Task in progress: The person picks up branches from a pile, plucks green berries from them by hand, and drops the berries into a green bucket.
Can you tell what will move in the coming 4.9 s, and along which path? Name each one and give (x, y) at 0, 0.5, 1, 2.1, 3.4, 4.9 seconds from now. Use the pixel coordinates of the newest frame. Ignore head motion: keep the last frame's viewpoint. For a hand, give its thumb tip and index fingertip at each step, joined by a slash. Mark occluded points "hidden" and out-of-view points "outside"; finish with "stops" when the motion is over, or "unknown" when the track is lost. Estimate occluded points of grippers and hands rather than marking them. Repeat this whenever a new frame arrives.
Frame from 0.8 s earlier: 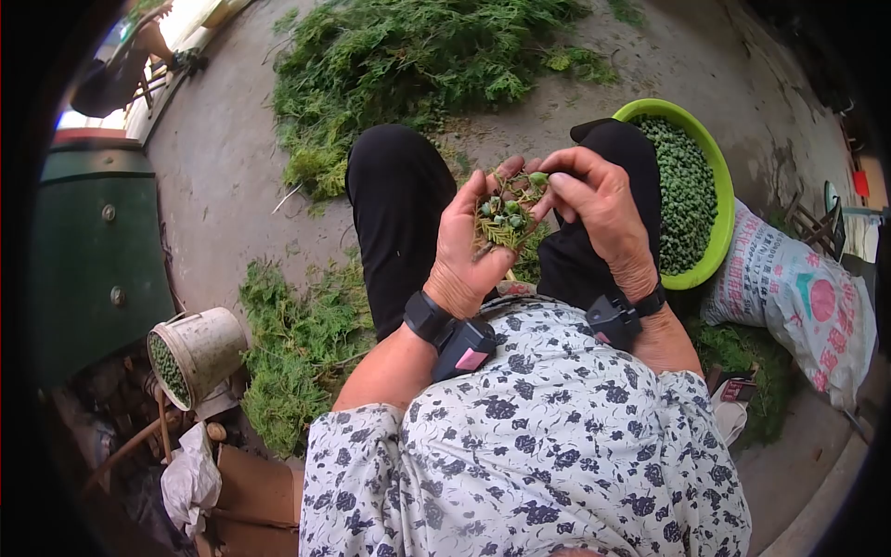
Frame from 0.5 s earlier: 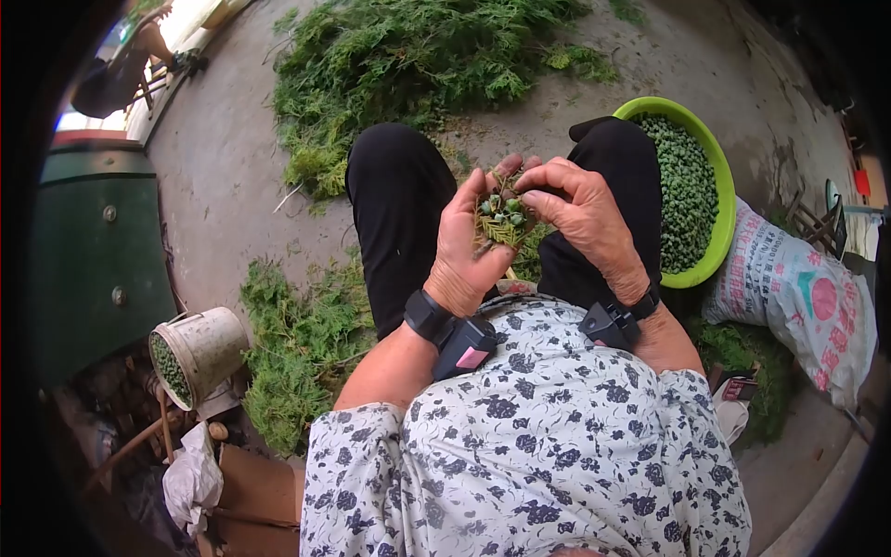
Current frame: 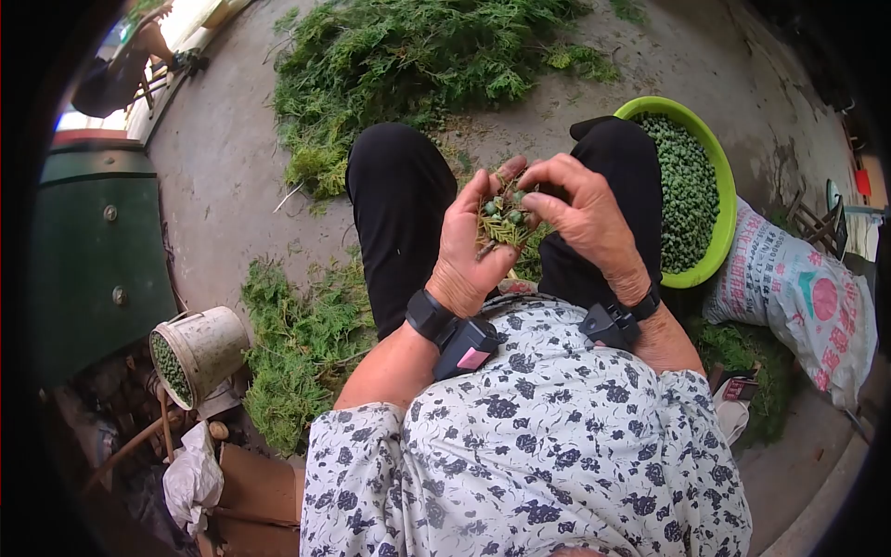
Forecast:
left hand: (480, 174)/(523, 162) (480, 176)/(522, 165) (470, 178)/(505, 168) (471, 169)/(516, 155) (489, 168)/(530, 167) (466, 164)/(518, 153)
right hand: (532, 198)/(526, 182) (536, 194)/(533, 174) (693, 152)/(701, 135) (536, 210)/(526, 190) (526, 194)/(511, 179) (518, 221)/(511, 202)

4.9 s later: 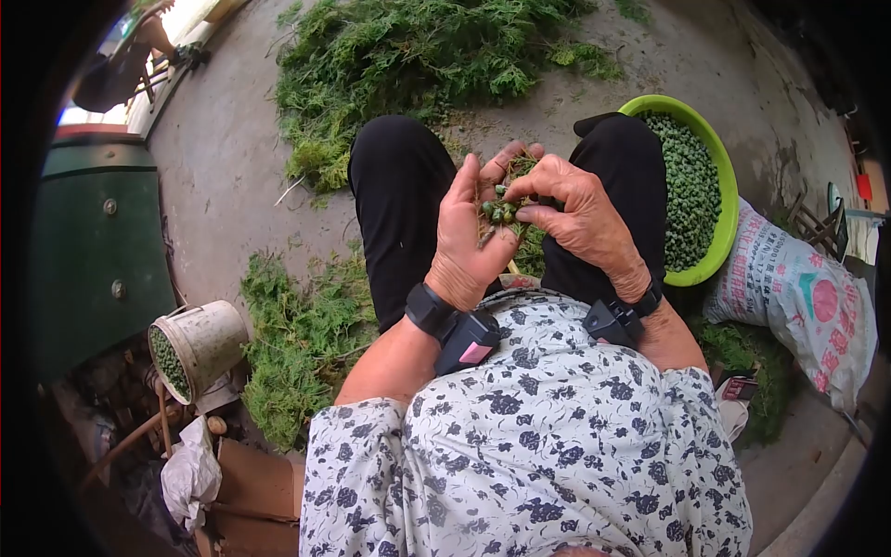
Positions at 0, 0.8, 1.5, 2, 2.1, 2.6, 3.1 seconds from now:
right hand: (524, 214)/(518, 195) (520, 189)/(517, 178) (508, 217)/(499, 197) (523, 203)/(521, 194) (514, 210)/(512, 191) (526, 194)/(517, 188) (529, 187)/(515, 181)

